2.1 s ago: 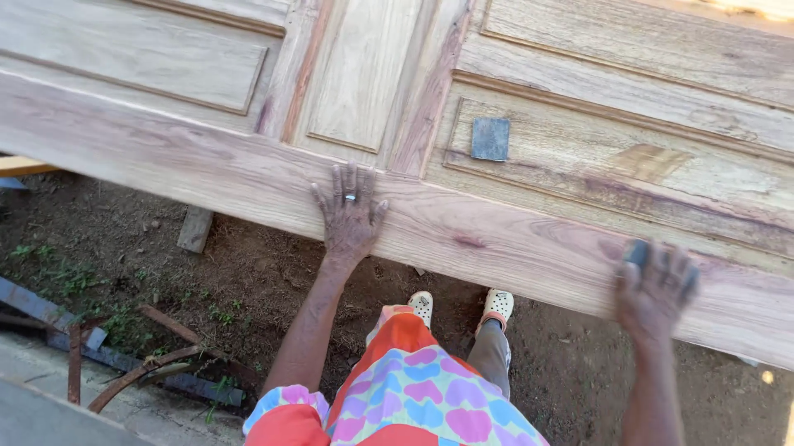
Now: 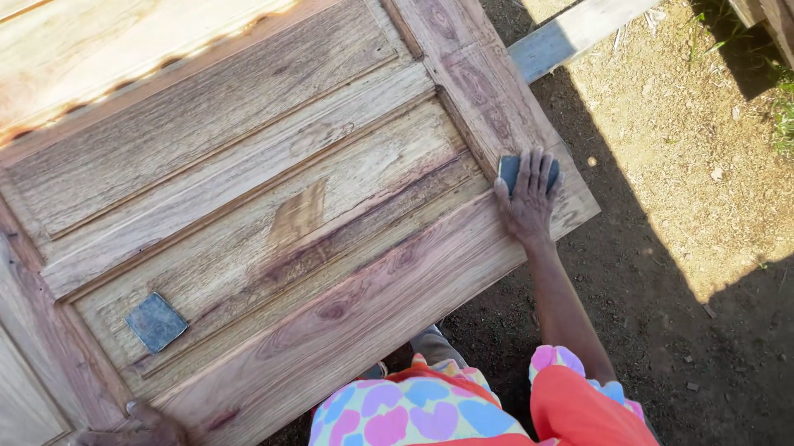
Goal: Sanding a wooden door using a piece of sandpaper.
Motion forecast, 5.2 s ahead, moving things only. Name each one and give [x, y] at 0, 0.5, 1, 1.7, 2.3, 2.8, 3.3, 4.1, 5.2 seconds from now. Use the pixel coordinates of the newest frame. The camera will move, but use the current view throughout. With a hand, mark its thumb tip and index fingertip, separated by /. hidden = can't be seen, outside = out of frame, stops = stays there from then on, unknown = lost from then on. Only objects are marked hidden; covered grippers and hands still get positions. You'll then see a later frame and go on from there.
dark gray folded sandpaper: [527, 175] [494, 235] [526, 160] [475, 223] [293, 330] [167, 421] [344, 310] [184, 420] [402, 270]
right hand: [498, 181]/[529, 150] [465, 248]/[494, 213] [494, 173]/[524, 144] [451, 251]/[461, 207] [296, 378]/[269, 331] outside/[139, 429] [358, 365]/[319, 317] outside/[160, 425] [422, 279]/[375, 270]

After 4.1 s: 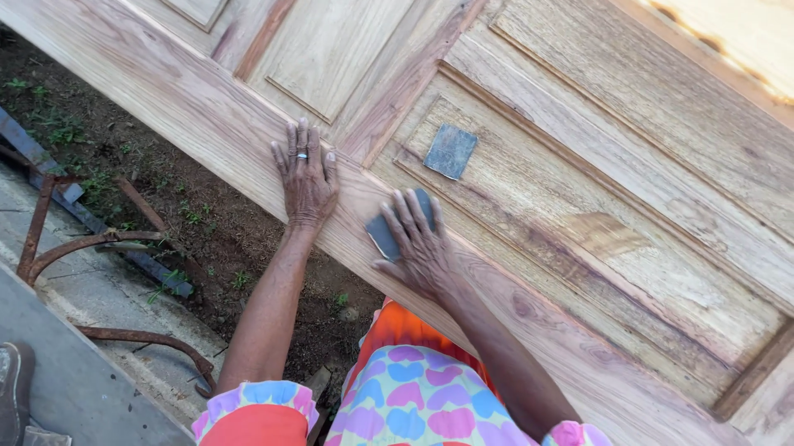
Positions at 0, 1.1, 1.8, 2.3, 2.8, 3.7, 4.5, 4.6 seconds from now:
dark gray folded sandpaper: [399, 223] [605, 357] [428, 235] [397, 169] [407, 178] [426, 191] [485, 238] [462, 225]
left hand: [330, 153]/[309, 125] [336, 148]/[317, 121] [340, 165]/[300, 136] [340, 172]/[294, 148] stops
right hand: [372, 269]/[388, 205] [598, 376]/[596, 332] [425, 250]/[424, 212] [391, 172]/[398, 164] [400, 187]/[418, 181] [417, 196]/[426, 187] [481, 248]/[488, 241] [462, 239]/[466, 229]

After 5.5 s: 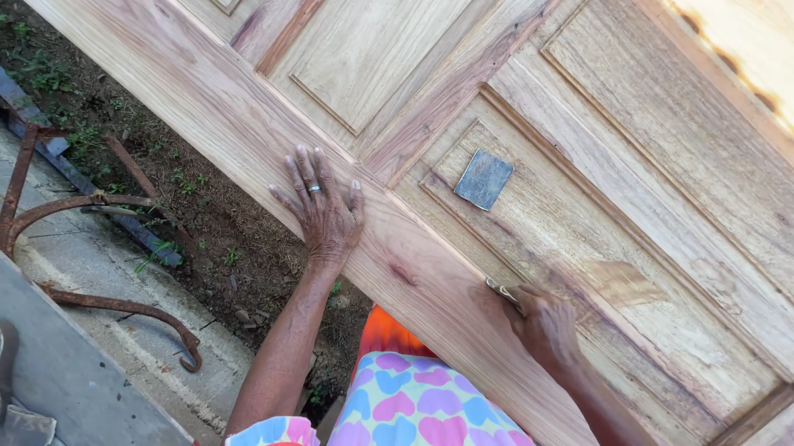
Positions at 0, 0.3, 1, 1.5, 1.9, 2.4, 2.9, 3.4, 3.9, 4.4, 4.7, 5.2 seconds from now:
dark gray folded sandpaper: [507, 296] [460, 261] [439, 253] [425, 246] [406, 233] [409, 244] [407, 243] [414, 252] [416, 251] [425, 247] [419, 230] [398, 209]
right hand: [505, 304]/[506, 293] [460, 270]/[457, 255] [444, 261]/[434, 241] [436, 256]/[427, 233] [422, 250]/[414, 221] [418, 258]/[415, 227] [417, 255]/[412, 228] [425, 261]/[418, 236] [427, 263]/[420, 238] [435, 258]/[427, 235] [433, 239]/[426, 226] [418, 228]/[412, 223]

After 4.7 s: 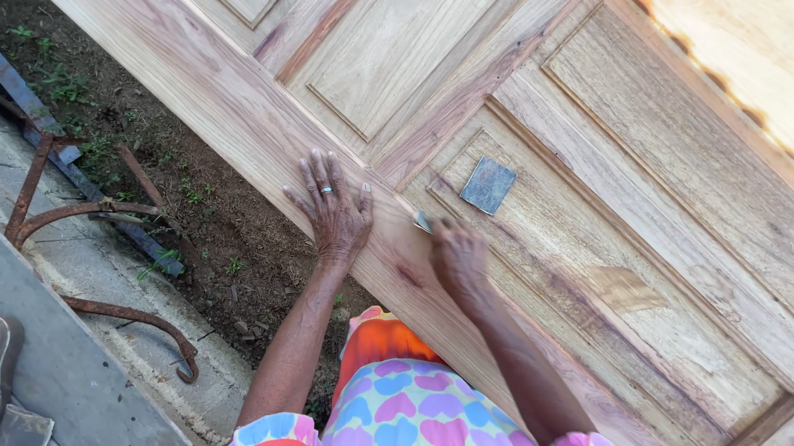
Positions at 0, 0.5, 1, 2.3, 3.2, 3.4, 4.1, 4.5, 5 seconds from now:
dark gray folded sandpaper: [427, 224] [407, 203] [493, 285] [526, 326] [588, 386] [540, 346] [603, 401] [567, 361] [504, 308]
left hand: [366, 187]/[326, 154] [367, 188]/[327, 155] [366, 186]/[326, 152] [365, 179]/[329, 144] stops
right hand: [441, 233]/[433, 221] [426, 222]/[420, 216] [495, 293]/[490, 274] [526, 336]/[527, 311] [592, 402]/[588, 371] [548, 356]/[542, 331] [594, 409]/[596, 377] [554, 369]/[558, 338] [500, 319]/[502, 290]

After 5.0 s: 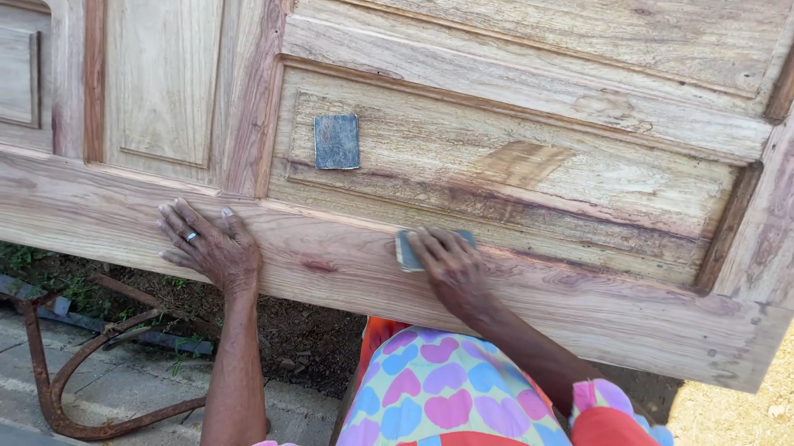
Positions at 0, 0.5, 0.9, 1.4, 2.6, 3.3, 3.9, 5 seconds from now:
dark gray folded sandpaper: [433, 249] [494, 261] [397, 240] [523, 268] [457, 255] [499, 282] [468, 270] [451, 262]
right hand: [436, 261]/[420, 234] [490, 270]/[472, 245] [393, 251]/[382, 223] [524, 277]/[505, 253] [455, 266]/[436, 239] [501, 291]/[482, 267] [466, 276]/[450, 251] [451, 274]/[438, 247]

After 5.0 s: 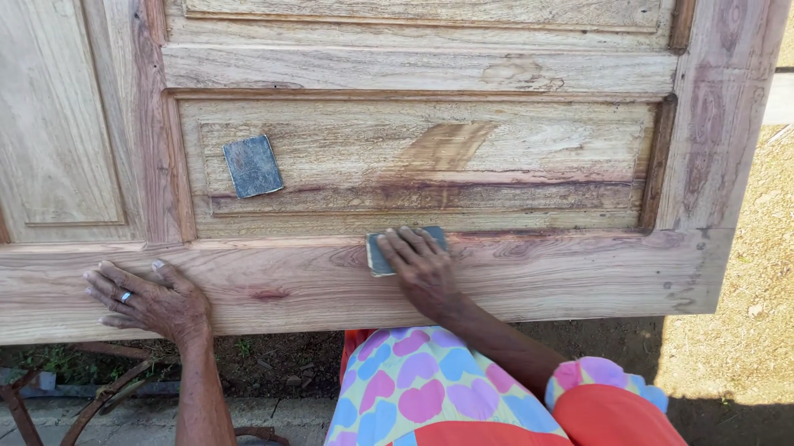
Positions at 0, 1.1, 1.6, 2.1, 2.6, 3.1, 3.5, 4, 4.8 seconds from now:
dark gray folded sandpaper: [404, 250] [375, 252] [581, 237] [444, 249] [584, 242] [421, 257] [432, 252] [466, 251] [481, 249]
right hand: [408, 263]/[387, 239] [374, 262]/[361, 238] [590, 243]/[568, 225] [444, 258]/[428, 238] [596, 256]/[573, 230] [417, 268]/[399, 245] [435, 262]/[414, 239] [467, 265]/[442, 238] [467, 266]/[449, 240]

